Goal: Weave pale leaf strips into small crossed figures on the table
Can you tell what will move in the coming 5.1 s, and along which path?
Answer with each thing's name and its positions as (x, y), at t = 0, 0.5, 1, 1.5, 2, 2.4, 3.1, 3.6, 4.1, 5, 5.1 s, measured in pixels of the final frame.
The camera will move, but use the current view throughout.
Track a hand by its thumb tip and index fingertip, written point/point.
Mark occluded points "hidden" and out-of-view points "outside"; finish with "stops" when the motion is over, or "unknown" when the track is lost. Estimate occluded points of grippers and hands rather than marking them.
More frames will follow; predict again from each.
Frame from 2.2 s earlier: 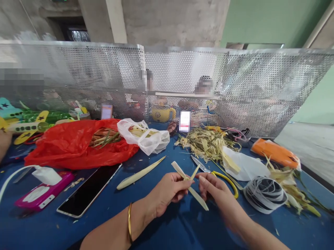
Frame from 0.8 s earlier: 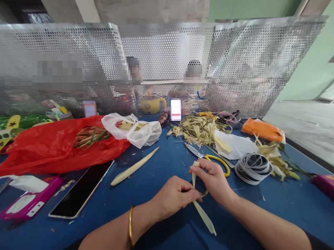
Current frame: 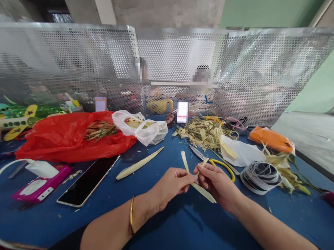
crossed woven leaf figure: (193, 180) (187, 169) (185, 167) (183, 166) (185, 172) (185, 172) (186, 171) (189, 181) (185, 167) stops
left hand: (200, 174)/(195, 186) (189, 160)/(191, 174) (194, 171)/(193, 174) (192, 169)/(190, 171) (193, 171)/(188, 176) (192, 173)/(186, 175) (192, 171)/(191, 168) (199, 180)/(198, 185) (188, 161)/(191, 169) (190, 164)/(190, 167) (189, 163)/(190, 166)
right hand: (197, 167)/(195, 174) (210, 157)/(207, 154) (189, 187)/(185, 191) (193, 185)/(184, 179) (193, 180)/(199, 194) (191, 186)/(196, 200) (190, 185)/(196, 199) (192, 169)/(194, 175) (192, 171)/(193, 179) (205, 157)/(202, 153) (196, 164)/(193, 161)

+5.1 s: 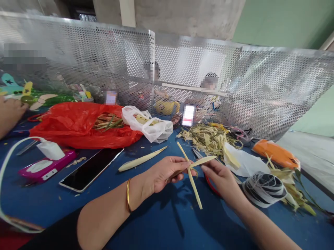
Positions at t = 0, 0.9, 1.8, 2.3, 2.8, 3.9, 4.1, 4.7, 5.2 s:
crossed woven leaf figure: (189, 167) (189, 168) (190, 177) (190, 174) (190, 171) (187, 168) (185, 164) (197, 175) (195, 170)
left hand: (194, 163)/(193, 166) (193, 162)/(195, 170) (193, 170)/(194, 184) (196, 168)/(196, 174) (200, 175)/(202, 175) (191, 166)/(187, 165) (189, 163)/(184, 164) (199, 178)/(201, 181) (197, 172)/(196, 169)
right hand: (200, 165)/(196, 163) (200, 169)/(195, 172) (197, 178)/(195, 182) (194, 178)/(193, 183) (186, 188)/(182, 190) (199, 174)/(195, 161) (201, 181)/(184, 177) (204, 169)/(203, 176) (198, 168)/(199, 167)

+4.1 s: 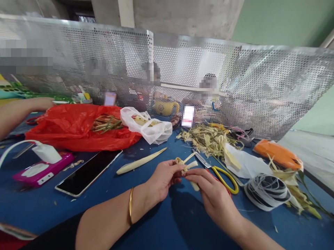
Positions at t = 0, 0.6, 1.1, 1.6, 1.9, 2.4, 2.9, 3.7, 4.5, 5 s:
crossed woven leaf figure: (184, 167) (197, 178) (194, 173) (193, 176) (192, 179) (192, 181) (193, 182) (193, 180) (195, 189) (198, 194)
left hand: (189, 165)/(184, 166) (199, 181)/(201, 184) (197, 175)/(196, 172) (199, 176)/(191, 170) (196, 179)/(191, 172) (195, 183)/(191, 177) (195, 185)/(193, 179) (193, 184)/(190, 177) (194, 190)/(196, 187) (200, 197)/(195, 190)
right hand: (201, 184)/(184, 180) (204, 171)/(203, 179) (198, 170)/(199, 169) (199, 172)/(196, 176) (194, 176)/(198, 184) (193, 179)/(199, 185) (193, 181)/(195, 178) (195, 177)/(200, 174) (194, 180)/(196, 187) (198, 174)/(202, 183)

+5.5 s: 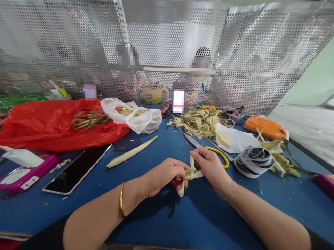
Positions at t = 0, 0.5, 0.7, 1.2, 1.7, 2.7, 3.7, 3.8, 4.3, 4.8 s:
crossed woven leaf figure: (190, 174) (191, 172) (183, 162) (185, 162) (180, 155) (180, 156) (185, 162) (185, 163) (185, 164) (190, 178)
left hand: (191, 176)/(191, 183) (197, 173)/(191, 183) (191, 160)/(189, 170) (191, 163)/(188, 170) (190, 157)/(185, 164) (187, 154)/(186, 156) (190, 157)/(186, 162) (190, 156)/(187, 167) (194, 165)/(190, 170) (199, 171)/(199, 185)
right hand: (189, 151)/(195, 161) (190, 148)/(192, 158) (188, 150)/(191, 159) (188, 150)/(194, 159) (181, 176)/(173, 174) (184, 171)/(178, 167) (188, 151)/(191, 163) (187, 153)/(190, 162) (194, 149)/(200, 159) (186, 158)/(190, 167)

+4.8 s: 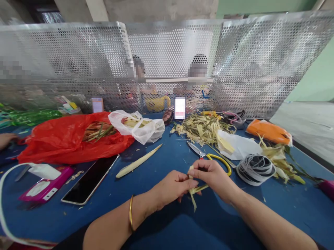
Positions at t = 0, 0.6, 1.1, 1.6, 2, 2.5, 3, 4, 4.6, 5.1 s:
crossed woven leaf figure: (193, 187) (183, 164) (184, 164) (181, 162) (184, 164) (185, 166) (187, 177) (191, 184) (188, 173) (183, 160)
left hand: (201, 181)/(201, 194) (185, 155)/(191, 166) (191, 166)/(190, 168) (186, 161)/(189, 160) (191, 166)/(189, 163) (188, 163)/(189, 164) (195, 176)/(191, 180) (197, 188)/(191, 196) (194, 171)/(192, 180) (190, 163)/(186, 156)
right hand: (187, 169)/(192, 177) (198, 164)/(192, 160) (182, 188)/(185, 193) (188, 176)/(184, 170) (188, 171)/(194, 182) (189, 170)/(193, 183) (189, 163)/(195, 170) (190, 167)/(194, 173) (191, 161)/(196, 170) (180, 180)/(188, 187)

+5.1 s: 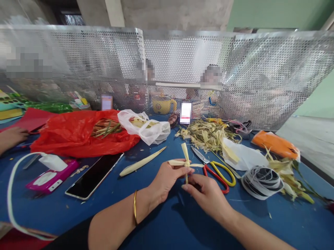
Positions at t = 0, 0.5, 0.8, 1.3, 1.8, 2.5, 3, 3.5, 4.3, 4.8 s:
crossed woven leaf figure: (187, 165) (188, 168) (179, 159) (163, 155) stops
wide pale leaf strip: (230, 153) (230, 153) (230, 153) (230, 152) (231, 151) (199, 162) (193, 163) (193, 166) (201, 174) (202, 174)
left hand: (195, 169)/(191, 162) (195, 170)/(191, 166) (185, 157)/(183, 159) (167, 153)/(163, 155) (181, 153)/(181, 149) (202, 159)/(201, 160) (191, 154)/(190, 154) (193, 154)/(191, 161) (209, 164)/(205, 174) (209, 168)/(203, 172)
right hand: (184, 186)/(191, 194) (186, 185)/(192, 199) (199, 168)/(199, 171) (229, 161)/(227, 164) (231, 159)/(229, 160) (203, 162)/(206, 165) (195, 169)/(201, 176) (192, 174)/(198, 178) (211, 159)/(210, 166) (210, 159)/(212, 160)

